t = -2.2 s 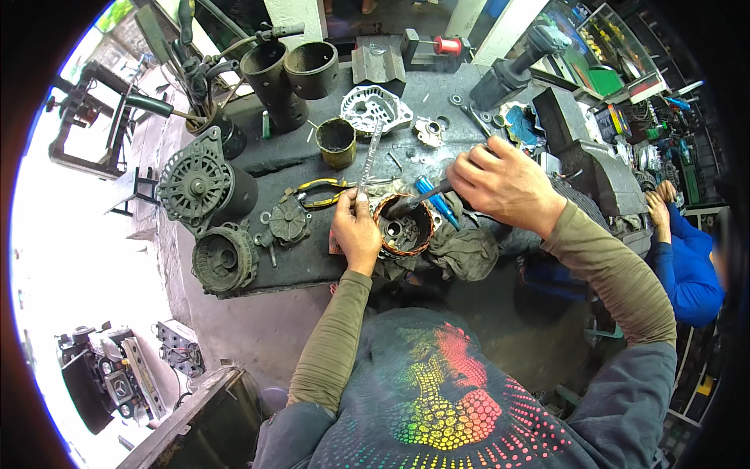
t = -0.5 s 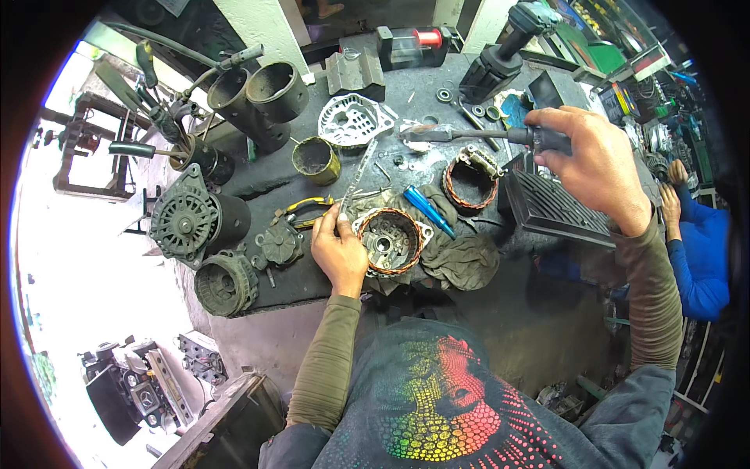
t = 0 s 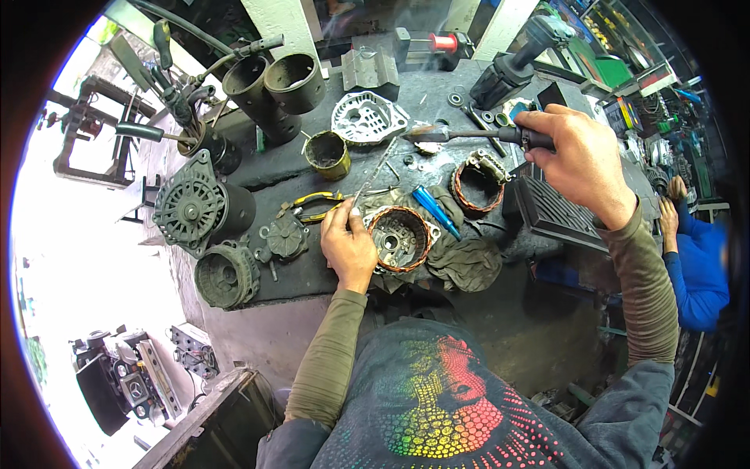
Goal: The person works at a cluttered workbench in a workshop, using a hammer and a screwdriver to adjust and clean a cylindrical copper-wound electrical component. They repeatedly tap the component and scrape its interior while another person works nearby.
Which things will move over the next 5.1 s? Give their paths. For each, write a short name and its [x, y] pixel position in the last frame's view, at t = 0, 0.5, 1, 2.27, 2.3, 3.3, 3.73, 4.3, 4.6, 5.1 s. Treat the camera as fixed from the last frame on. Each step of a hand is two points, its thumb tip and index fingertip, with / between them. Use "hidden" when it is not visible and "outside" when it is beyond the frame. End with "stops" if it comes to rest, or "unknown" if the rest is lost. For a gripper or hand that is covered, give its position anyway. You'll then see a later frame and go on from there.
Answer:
large soldering iron with black handle: [483, 134] [479, 133] [495, 146] [452, 232] [451, 231] [442, 222] [444, 221] [444, 223] stops
right hand: [535, 154]/[522, 117] [535, 153]/[521, 118] [563, 168]/[546, 129] [488, 238]/[485, 228] [486, 238]/[483, 228] [476, 221]/[465, 206] [475, 217]/[473, 203] [474, 221]/[469, 207] [473, 225]/[466, 209] [474, 229]/[473, 215]

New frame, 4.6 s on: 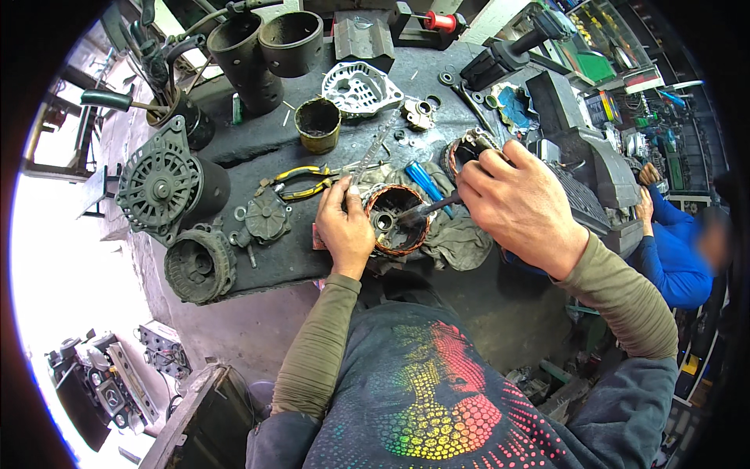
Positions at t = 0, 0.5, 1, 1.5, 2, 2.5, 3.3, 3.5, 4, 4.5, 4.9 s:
large soldering iron with black handle: [451, 200] [455, 202] [460, 205] [538, 206] [471, 103] [321, 74] [271, 65] [275, 63] [267, 73] [269, 70] [276, 63]
copper-wound stator in aluminium alternator housing: [396, 219] [395, 218] [397, 217] [387, 232] [385, 233] [398, 216] [378, 212] [381, 212] [374, 221] [380, 221] [369, 230]
flat silver solder stick: [375, 145] [372, 153] [375, 147] [359, 166] hidden hidden hidden hidden hidden hidden hidden
left hand: [351, 190]/[348, 179] [351, 188]/[349, 179] [352, 187]/[349, 177] [340, 205]/[336, 195] [341, 206]/[338, 196] [348, 212]/[338, 198] [342, 208]/[317, 191] [342, 206]/[319, 190] [352, 202]/[334, 189] [351, 205]/[339, 194] [337, 205]/[330, 198]
right hand: [484, 201]/[477, 185] [488, 205]/[487, 190] [495, 209]/[494, 194] [596, 250]/[597, 209] [468, 205]/[462, 184] [293, 112]/[301, 110] [237, 99]/[240, 107] [239, 101]/[241, 111] [238, 104]/[235, 108] [250, 106]/[243, 115] [434, 293]/[405, 286]

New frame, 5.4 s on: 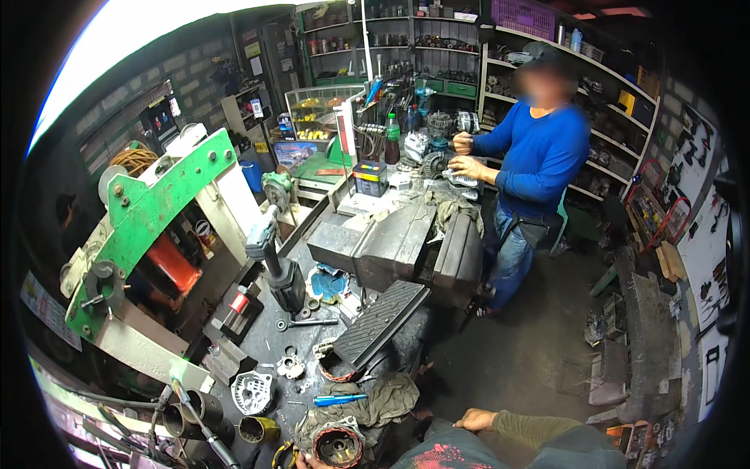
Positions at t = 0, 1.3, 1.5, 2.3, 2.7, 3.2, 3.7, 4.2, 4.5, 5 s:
copper-wound stator in aluminium alternator housing: [337, 446] [335, 446] [345, 440] [379, 440] [351, 458] outside outside outside outside [371, 443]
flat silver solder stick: hidden hidden [281, 432] [309, 414] stops
left hand: [306, 453]/[303, 451] [305, 458]/[303, 456] [307, 455]/[303, 452] [325, 460]/[306, 447] outside/[306, 455] outside outside outside outside outside
right hand: [451, 426]/[458, 430] [346, 447]/[359, 442] [360, 438]/[366, 435] [395, 436]/[398, 434] [362, 448]/[377, 448] [338, 437]/[360, 455] [339, 433]/[364, 452] [338, 434]/[366, 444] [344, 454]/[362, 446] [377, 431]/[378, 429]

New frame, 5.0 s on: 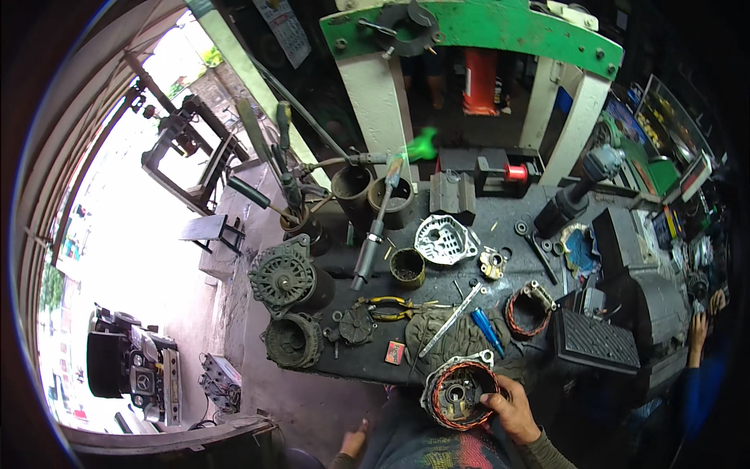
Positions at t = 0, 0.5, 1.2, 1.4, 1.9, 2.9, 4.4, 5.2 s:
large soldering iron with black handle: [376, 227] [376, 227] [376, 227] [376, 227] [376, 227] [427, 269] [514, 368] [509, 362]
copper-wound stator in aluminium alternator housing: [462, 393] [464, 366] [455, 381] [453, 385] [457, 371] [452, 369] [473, 365] [471, 364]
left hand: [369, 426]/[367, 432] [368, 435]/[367, 436] [319, 357]/[318, 339] [343, 368]/[331, 333] [454, 419]/[439, 333] [461, 383]/[461, 333] [457, 389]/[471, 336] [456, 389]/[471, 334]
right hand: [483, 396]/[478, 390] [492, 365]/[489, 363] [482, 383]/[482, 368] [480, 387]/[477, 369] [477, 374]/[478, 372] [423, 304]/[426, 302] [535, 392]/[544, 369] [534, 388]/[530, 360]

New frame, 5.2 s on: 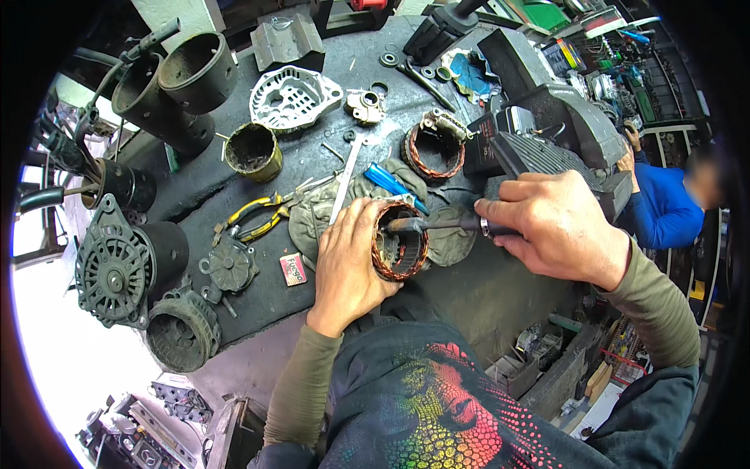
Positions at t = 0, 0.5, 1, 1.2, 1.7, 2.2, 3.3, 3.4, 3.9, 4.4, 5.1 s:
large soldering iron with black handle: [462, 223] [455, 218] [449, 220] [452, 220] [453, 224] [451, 223] [495, 242] [496, 242] [518, 260] [508, 264] [202, 84]
copper-wound stator in aluminium alternator housing: [397, 240] [392, 240] [392, 241] [390, 240] [388, 241] [387, 242] [385, 248] [385, 248] [373, 241] [370, 243] [383, 233]
right hand: [508, 245]/[488, 210] [511, 234]/[480, 209] [503, 240]/[471, 209] [509, 243]/[477, 209] [507, 244]/[475, 212] [509, 246]/[469, 211] [549, 273]/[530, 225] [551, 276]/[533, 227] [557, 311]/[569, 261] [547, 313]/[554, 270] [202, 123]/[204, 133]

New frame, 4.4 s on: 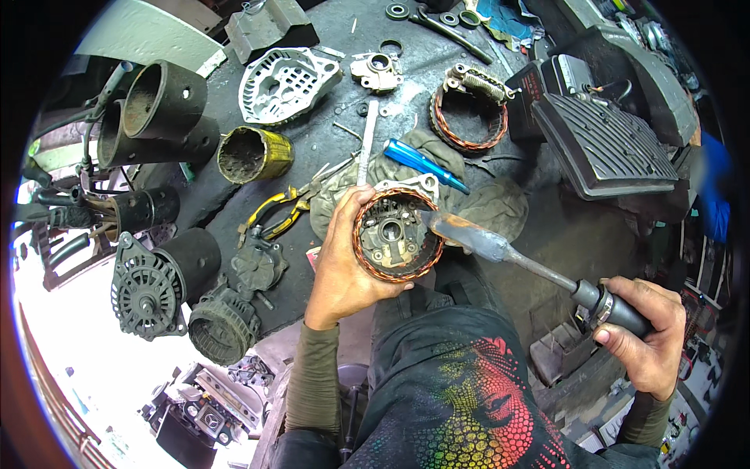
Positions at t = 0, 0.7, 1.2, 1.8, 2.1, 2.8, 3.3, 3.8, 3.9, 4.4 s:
large soldering iron with black handle: [553, 277] [157, 123] [153, 145] stops
copper-wound stator in aluminium alternator housing: [397, 233] [413, 220] [412, 220] [400, 242] stops
left hand: [407, 285]/[363, 189] [410, 260]/[385, 203] [424, 273]/[384, 207] [415, 311]/[352, 212] unknown
right hand: [589, 345]/[611, 285] [168, 163]/[176, 169] [246, 237]/[255, 198] [518, 280]/[515, 277] [441, 253]/[437, 263] [433, 249]/[433, 256] [434, 251]/[436, 255] [427, 253]/[426, 247] [423, 251]/[424, 239] [474, 279]/[474, 274]

